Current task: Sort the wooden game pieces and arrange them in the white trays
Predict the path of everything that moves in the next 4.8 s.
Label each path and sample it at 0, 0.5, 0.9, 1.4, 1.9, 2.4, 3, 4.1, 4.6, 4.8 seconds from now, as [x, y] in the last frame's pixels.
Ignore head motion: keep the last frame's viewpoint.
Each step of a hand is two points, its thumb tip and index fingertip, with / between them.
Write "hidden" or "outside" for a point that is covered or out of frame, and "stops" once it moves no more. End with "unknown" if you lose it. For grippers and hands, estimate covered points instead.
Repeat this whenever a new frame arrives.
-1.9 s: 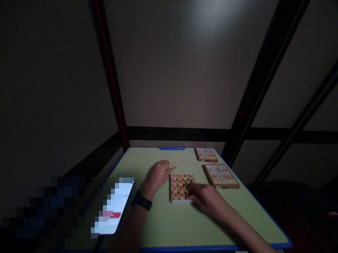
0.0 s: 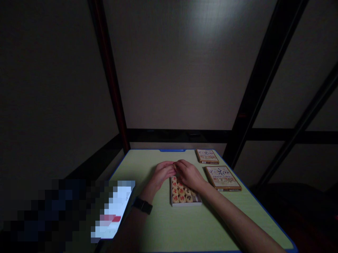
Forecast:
printed chess box lid: [207, 156] [207, 156] [207, 156] [207, 156] [207, 156] [207, 156] [207, 156] [184, 185] [184, 188] [184, 188]
round wooden game piece: [182, 176] [193, 186] [196, 195] [197, 196] [196, 199] [196, 199] [196, 199] hidden hidden hidden
left hand: [174, 167]/[174, 164] [173, 166]/[173, 164] [173, 167]/[173, 165] [173, 166]/[173, 165] [172, 168]/[173, 170] [175, 171]/[174, 180] [175, 173]/[174, 181] [170, 164]/[173, 170] [173, 173]/[174, 175] [175, 175]/[176, 175]
right hand: [178, 170]/[173, 166] [194, 189]/[188, 185] [198, 202]/[191, 194] [199, 204]/[193, 195] [205, 182]/[206, 175] [212, 186]/[213, 173] [206, 167]/[209, 165] [168, 176]/[181, 181] [176, 188]/[183, 189] [194, 181]/[193, 186]

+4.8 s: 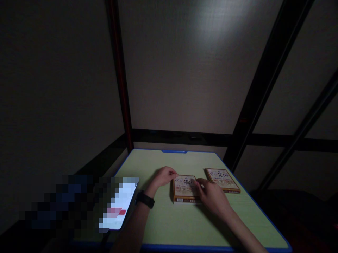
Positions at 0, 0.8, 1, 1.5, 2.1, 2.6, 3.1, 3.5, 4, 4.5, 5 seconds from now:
printed chess box lid: [186, 187] [187, 189] [189, 189] [221, 174] [211, 175] [182, 170] [181, 167] stops
printed chess box lid: [222, 180] [222, 180] [222, 180] [222, 180] [213, 185] [182, 180] stops
left hand: [176, 175]/[177, 175] [178, 205]/[179, 177] [180, 207]/[179, 178] [200, 192]/[197, 177] [205, 180]/[208, 175] unknown
right hand: [195, 181]/[194, 186] [194, 186]/[193, 179] [194, 189]/[192, 178] [228, 172]/[227, 168] [218, 176]/[216, 175] [186, 182]/[186, 167] [186, 178]/[186, 165] [189, 178]/[187, 170] [190, 177]/[187, 173] [199, 175]/[203, 182] [200, 180]/[197, 184]

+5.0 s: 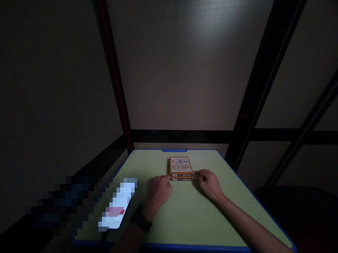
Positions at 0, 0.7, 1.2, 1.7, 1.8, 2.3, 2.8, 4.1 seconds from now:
printed chess box lid: [181, 165] [181, 166] [181, 165] [181, 165] [181, 165] [180, 165] [179, 163] [174, 164]
left hand: [165, 184]/[169, 185] [169, 166]/[170, 164] [171, 166]/[174, 165] [168, 166]/[173, 165] [169, 166]/[173, 165] [168, 166]/[173, 165] [166, 162]/[168, 161] [163, 158]/[176, 158]
right hand: [200, 178]/[197, 183] [192, 160]/[191, 167] [189, 163]/[190, 171] [189, 163]/[189, 168] [189, 163]/[190, 168] [188, 164]/[190, 164] [186, 165]/[191, 158] [177, 181]/[172, 154]

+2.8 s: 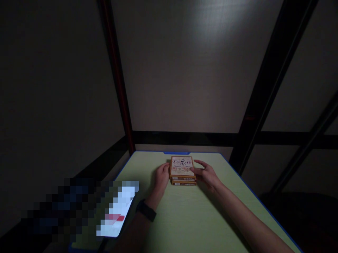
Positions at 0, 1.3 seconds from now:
left hand: [168, 165]/[171, 164] [165, 161]/[179, 161]
right hand: [189, 169]/[194, 161] [179, 186]/[174, 156]

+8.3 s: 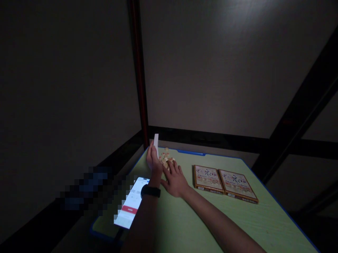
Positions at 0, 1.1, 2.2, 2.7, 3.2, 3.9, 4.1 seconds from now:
white tray: [156, 146] [207, 153] [199, 160] stops
printed chess box lid: [237, 185] [237, 185] [237, 185] [241, 183] [247, 184] [237, 168] [236, 162]
right hand: [161, 182]/[161, 166] [215, 156]/[213, 156] [213, 170]/[212, 164] [245, 201]/[224, 172] [214, 208]/[204, 179] [230, 180]/[225, 166] [224, 175]/[221, 163]

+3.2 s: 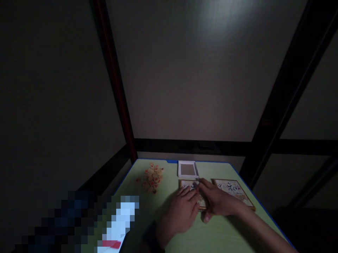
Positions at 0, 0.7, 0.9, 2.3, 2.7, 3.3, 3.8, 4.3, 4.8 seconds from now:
printed chess box lid: [232, 194] [224, 176] [221, 171] stops
printed chess box lid: [193, 194] [194, 196] [194, 196] [221, 204] [225, 206] stops
left hand: [199, 204]/[204, 194] [198, 212]/[204, 198] [196, 207]/[202, 195] unknown
right hand: [203, 224]/[193, 191] [219, 188]/[214, 173] [212, 184]/[209, 171] [227, 233]/[214, 188] [190, 231]/[181, 187] [175, 224]/[173, 188] [174, 218]/[172, 188] stops

